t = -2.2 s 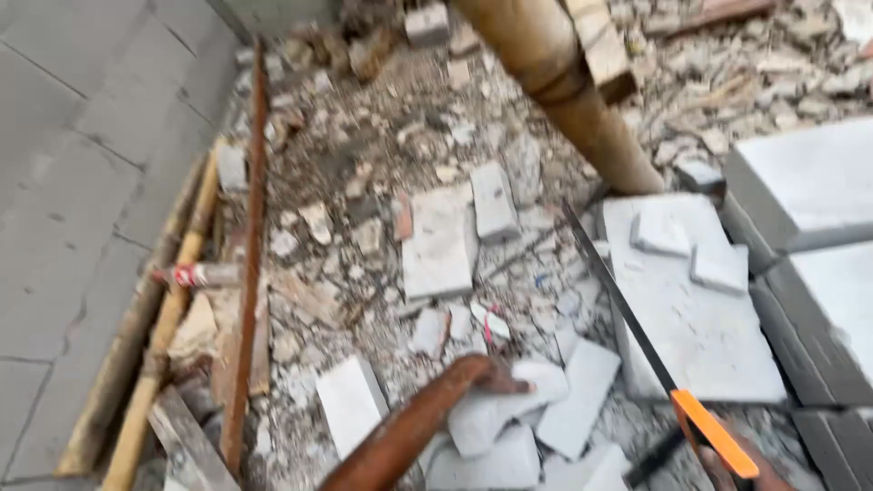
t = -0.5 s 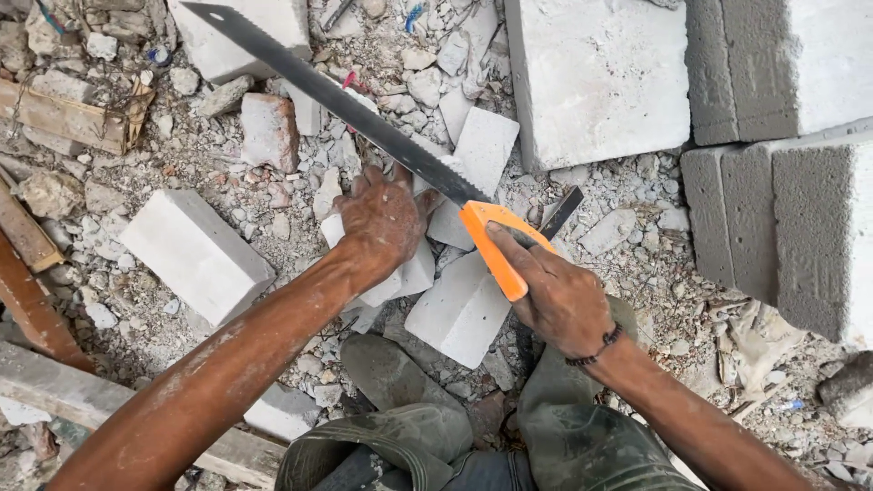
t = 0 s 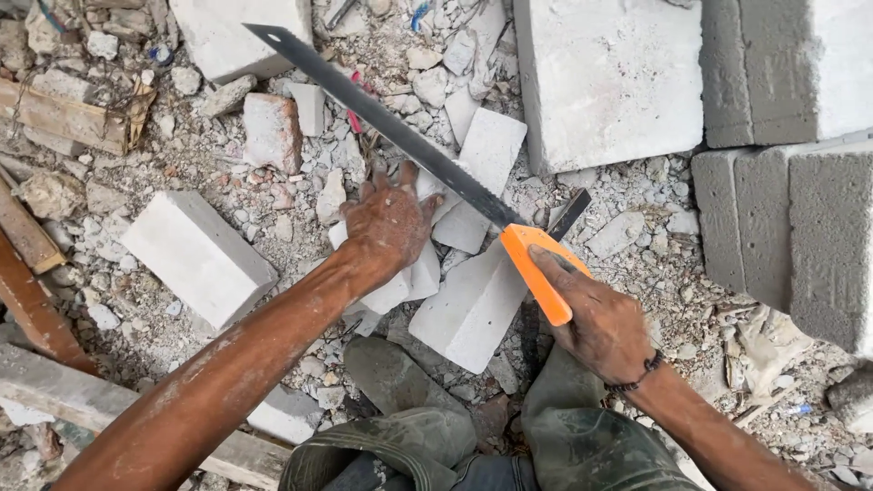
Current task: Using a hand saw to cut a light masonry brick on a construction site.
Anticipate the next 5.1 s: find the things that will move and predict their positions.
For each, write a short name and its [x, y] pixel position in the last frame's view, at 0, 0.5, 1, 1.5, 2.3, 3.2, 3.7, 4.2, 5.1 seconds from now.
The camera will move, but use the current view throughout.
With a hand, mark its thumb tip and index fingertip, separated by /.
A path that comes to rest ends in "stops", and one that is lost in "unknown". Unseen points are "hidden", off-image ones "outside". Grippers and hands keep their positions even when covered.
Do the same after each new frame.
hand saw with orange handle: [436, 164] [402, 135] [456, 160] [469, 168] [465, 167] [499, 151] [633, 145] [605, 117] [556, 111]
white masonry brick with rounded end: [389, 252] [386, 245] [393, 232] [406, 237] [405, 234] [409, 233] [532, 179] [530, 190] [519, 199]
left hand: [438, 198]/[404, 156] [436, 200]/[401, 159] [434, 205]/[402, 161] [441, 202]/[403, 164] [436, 202]/[397, 169] [443, 190]/[417, 161] [545, 132]/[505, 110] [554, 141]/[517, 125] [554, 136]/[498, 137]
right hand: [546, 301]/[542, 246] [512, 280]/[504, 220] [530, 286]/[521, 220] [546, 295]/[547, 235] [546, 295]/[549, 232] [564, 270]/[572, 224] [649, 225]/[670, 187] [627, 209]/[656, 164] [600, 229]/[616, 178]

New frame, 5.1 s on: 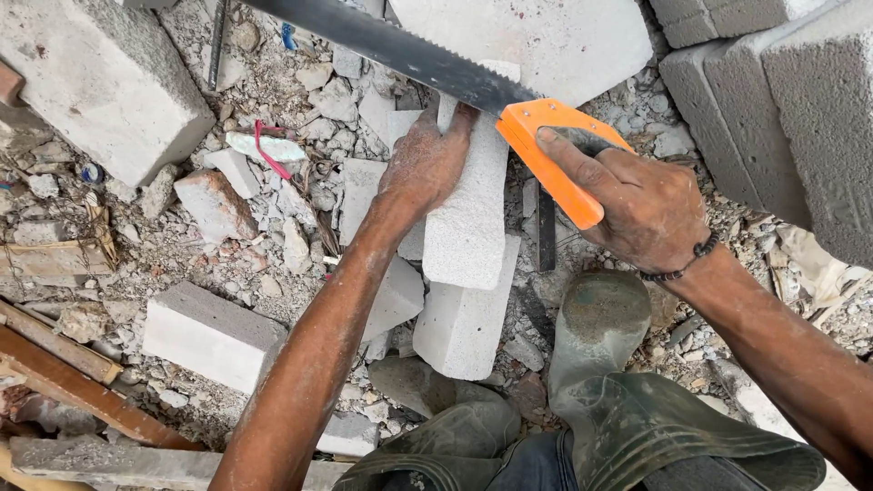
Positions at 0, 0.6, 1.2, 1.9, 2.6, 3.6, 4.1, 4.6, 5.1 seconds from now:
hand saw with orange handle: [457, 79] [458, 74] [548, 118] [519, 101] [609, 132] [630, 207] [556, 132] [553, 133] [572, 162]
white masonry brick with rounded end: [471, 177] [470, 180] [485, 164] [482, 180] [480, 179] [479, 181] [480, 183] [487, 185] [488, 181]
left hand: [475, 100]/[431, 109] [471, 103]/[431, 118] [482, 88]/[436, 112] [473, 108]/[422, 128] [464, 116]/[431, 126] [463, 123]/[429, 131] [450, 123]/[418, 138] [454, 123]/[434, 136] [457, 119]/[430, 133]
right hand: [563, 192]/[552, 138] [551, 190]/[540, 128] [635, 262]/[647, 202] [532, 142]/[544, 93] [610, 160]/[623, 115] [686, 281]/[697, 243] [558, 164]/[569, 125] [556, 164]/[566, 120] [588, 213]/[599, 177]

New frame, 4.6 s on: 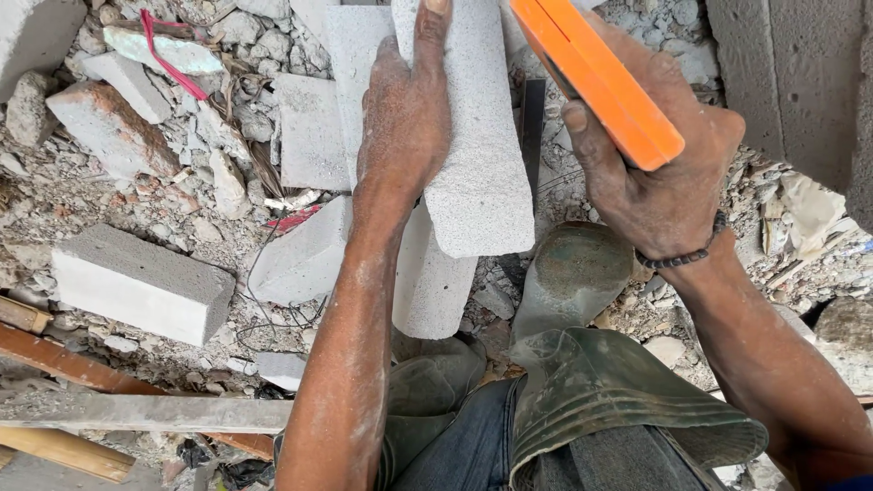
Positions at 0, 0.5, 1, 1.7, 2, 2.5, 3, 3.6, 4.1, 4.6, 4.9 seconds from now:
hand saw with orange handle: [580, 57] [596, 97] [624, 99] [584, 58] [603, 71] [606, 39] [625, 41] [610, 91] [594, 56] [600, 37] [594, 55]
white masonry brick with rounded end: [475, 116] [476, 110] [453, 117] [405, 110] [418, 99] [420, 94] [395, 100] [435, 115] [435, 114] [440, 113] [432, 113]
left hand: [431, 25]/[406, 37] [435, 18]/[399, 32] [449, 33]/[430, 9] [450, 49]/[424, 36] [412, 103]/[396, 88] [390, 146]/[376, 130] [448, 52]/[413, 43] [448, 34]/[406, 31] [446, 27]/[402, 43] [431, 20]/[403, 49] [422, 12]/[404, 52]
right hand: [577, 107]/[602, 36] [607, 171]/[631, 122] [640, 165]/[672, 117] [583, 107]/[600, 43] [616, 137]/[637, 78] [595, 81]/[617, 12] [620, 84]/[626, 19] [626, 167]/[645, 113] [593, 105]/[608, 40] [588, 82]/[598, 26] [594, 120]/[609, 68]

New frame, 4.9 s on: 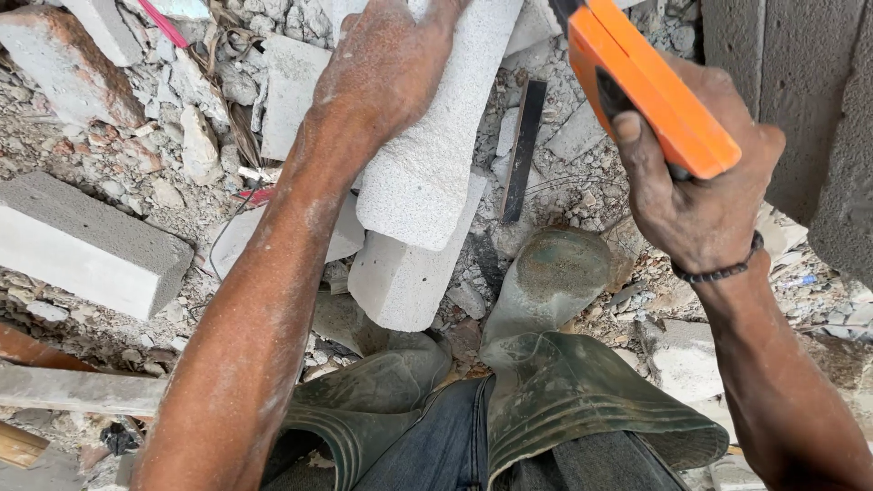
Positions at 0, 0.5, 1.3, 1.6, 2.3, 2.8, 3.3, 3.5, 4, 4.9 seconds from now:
hand saw with orange handle: [628, 65] [643, 64] [638, 104] [633, 35] [609, 30] [610, 117] outside outside [619, 76] [595, 31]
white masonry brick with rounded end: [445, 106] [451, 96] [463, 93] [463, 89] [462, 90] [461, 86] [447, 84] [445, 80] [416, 96] [398, 81]
left hand: outside/[419, 39] outside/[416, 43] outside/[418, 42] outside/[407, 15] outside/[401, 5] outside/[399, 9] outside outside outside/[418, 33] [493, 30]/[388, 40]
right hand: [623, 130]/[638, 80] [662, 141]/[685, 84] [678, 179]/[694, 137] [640, 101]/[662, 51] [599, 83]/[621, 32] [647, 209]/[664, 177] [645, 96]/[652, 52] [650, 80]/[655, 32] [673, 193]/[681, 151] [621, 126]/[650, 71]

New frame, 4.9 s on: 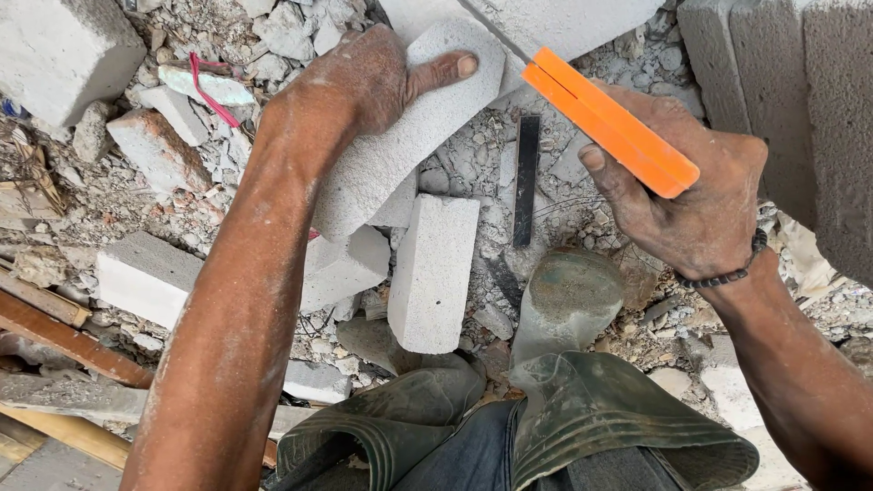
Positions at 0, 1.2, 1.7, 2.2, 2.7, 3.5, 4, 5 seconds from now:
hand saw with orange handle: [546, 75] [542, 121] [580, 125] [528, 107] [499, 101] [509, 123] [484, 107] [520, 132]
white masonry brick with rounded end: [406, 130] [423, 132] [428, 131] [435, 133] [427, 140] [428, 140] [427, 143] [427, 150]
left hand: [477, 81]/[399, 98] [465, 106]/[392, 78] [471, 110]/[403, 97] [470, 93]/[406, 100] [473, 75]/[418, 108] [474, 72]/[419, 115] [468, 68]/[405, 102] [466, 75]/[414, 104]
right hand: [581, 150]/[601, 101] [618, 197]/[632, 147] [658, 208]/[675, 174] [631, 197]/[647, 161] [602, 179]/[620, 141] [608, 192]/[627, 160] [592, 179]/[613, 147] [616, 204]/[633, 177]

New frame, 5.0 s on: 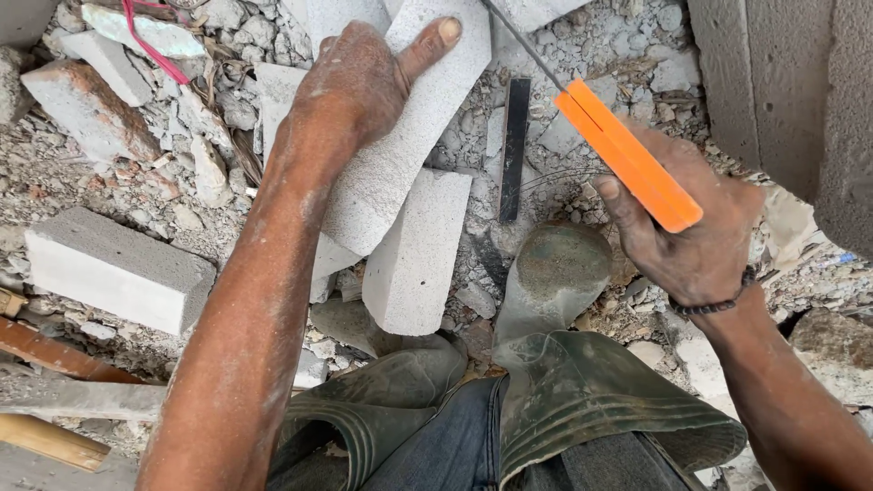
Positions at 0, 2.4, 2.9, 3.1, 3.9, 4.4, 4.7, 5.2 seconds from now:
hand saw with orange handle: [570, 98] outside [428, 52] stops
white masonry brick with rounded end: [409, 123] outside [396, 333] outside hidden hidden hidden outside
left hand: [456, 38]/[394, 70] outside unknown
right hand: [614, 185]/[631, 156] [536, 83]/outside [458, 333]/[469, 200] outside/[591, 228] unknown

